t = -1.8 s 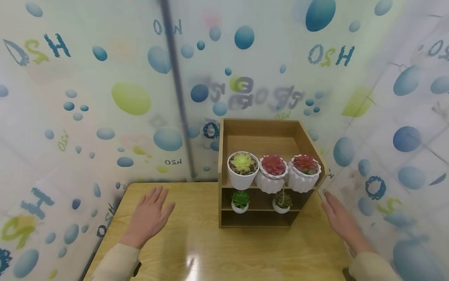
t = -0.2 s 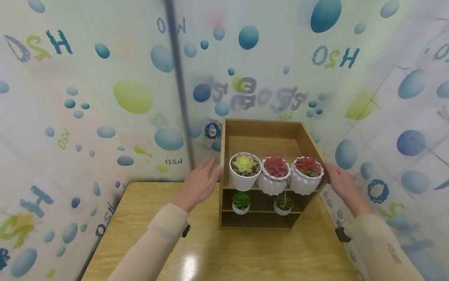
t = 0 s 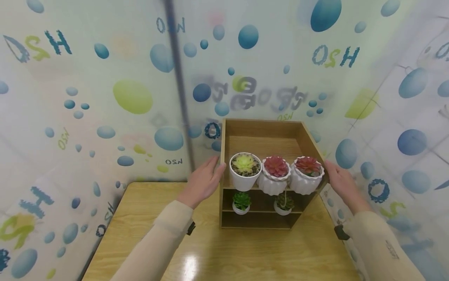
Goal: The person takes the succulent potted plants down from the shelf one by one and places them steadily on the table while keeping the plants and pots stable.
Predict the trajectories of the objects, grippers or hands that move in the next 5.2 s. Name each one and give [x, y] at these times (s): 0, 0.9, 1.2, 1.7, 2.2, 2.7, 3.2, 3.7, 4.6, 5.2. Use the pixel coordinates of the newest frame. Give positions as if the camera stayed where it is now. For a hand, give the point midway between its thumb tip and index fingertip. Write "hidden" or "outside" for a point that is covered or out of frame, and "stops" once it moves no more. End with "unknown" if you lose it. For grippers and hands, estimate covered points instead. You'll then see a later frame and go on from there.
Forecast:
wooden shelf unit: [265, 169] [264, 169] [264, 169] [264, 169] [264, 168] [264, 168] [264, 168] [264, 168] [257, 169] [252, 168]
left hand: [217, 159] [219, 154] [219, 154] [219, 154] [219, 155] [218, 154] [218, 154] [219, 154] [211, 157] [204, 157]
right hand: [323, 162] [320, 168] [321, 171] [320, 170] [321, 171] [322, 171] [321, 172] [322, 171] [316, 173] [311, 173]

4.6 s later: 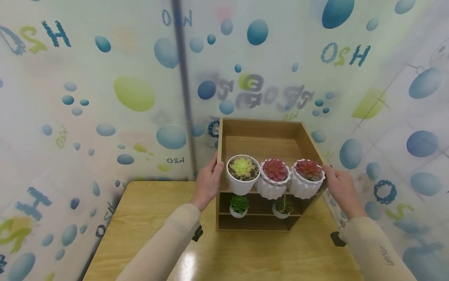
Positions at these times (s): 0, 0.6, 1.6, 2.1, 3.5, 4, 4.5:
wooden shelf unit: [262, 169] [257, 169] [248, 169] [243, 169] stops
left hand: [216, 157] [209, 157] [198, 157] [192, 157] [188, 157] stops
right hand: [325, 175] [319, 175] [309, 173] [303, 172] [298, 162] stops

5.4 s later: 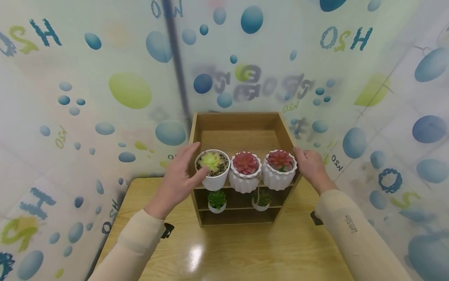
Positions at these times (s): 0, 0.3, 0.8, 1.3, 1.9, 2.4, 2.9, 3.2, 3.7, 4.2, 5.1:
yellow-green succulent in smooth white pot: [213, 168] [213, 168] [214, 167] [214, 167] [213, 167] [213, 169] [212, 175] [211, 178] [210, 182] [207, 188] [201, 199]
left hand: [201, 155] [211, 160] [214, 163] [214, 164] [214, 164] [214, 168] [213, 174] [213, 176] [210, 182] [205, 189] [199, 200]

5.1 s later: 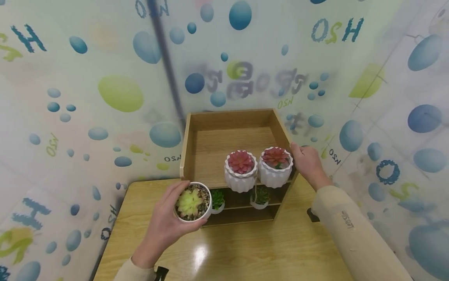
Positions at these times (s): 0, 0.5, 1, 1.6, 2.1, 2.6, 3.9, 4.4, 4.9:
yellow-green succulent in smooth white pot: [193, 203] [192, 209] [191, 215] [190, 220] [189, 224] [190, 227] [195, 232] stops
left hand: [194, 202] [192, 209] [192, 215] [191, 220] [191, 222] [192, 226] [196, 232] stops

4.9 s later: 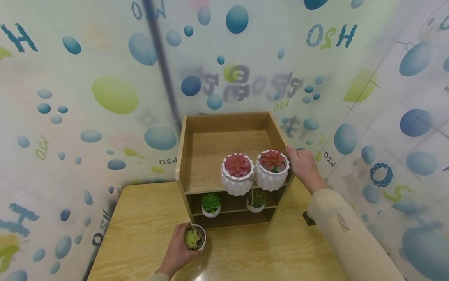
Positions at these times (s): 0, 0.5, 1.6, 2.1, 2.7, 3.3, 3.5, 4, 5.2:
left hand: [193, 238] [194, 238] [194, 239] [192, 235] [191, 227] [205, 211] [209, 205] [219, 190] [231, 172]

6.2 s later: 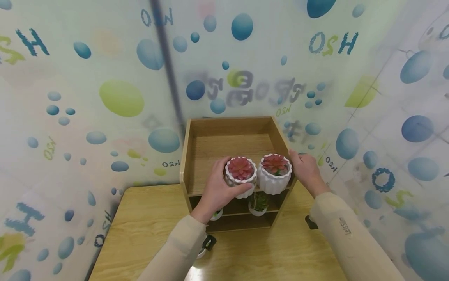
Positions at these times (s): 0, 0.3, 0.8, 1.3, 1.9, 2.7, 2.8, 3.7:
red succulent in ribbed white pot: [241, 176] [240, 176] [240, 175] [240, 175] [239, 178] [236, 177] [236, 177] [231, 177]

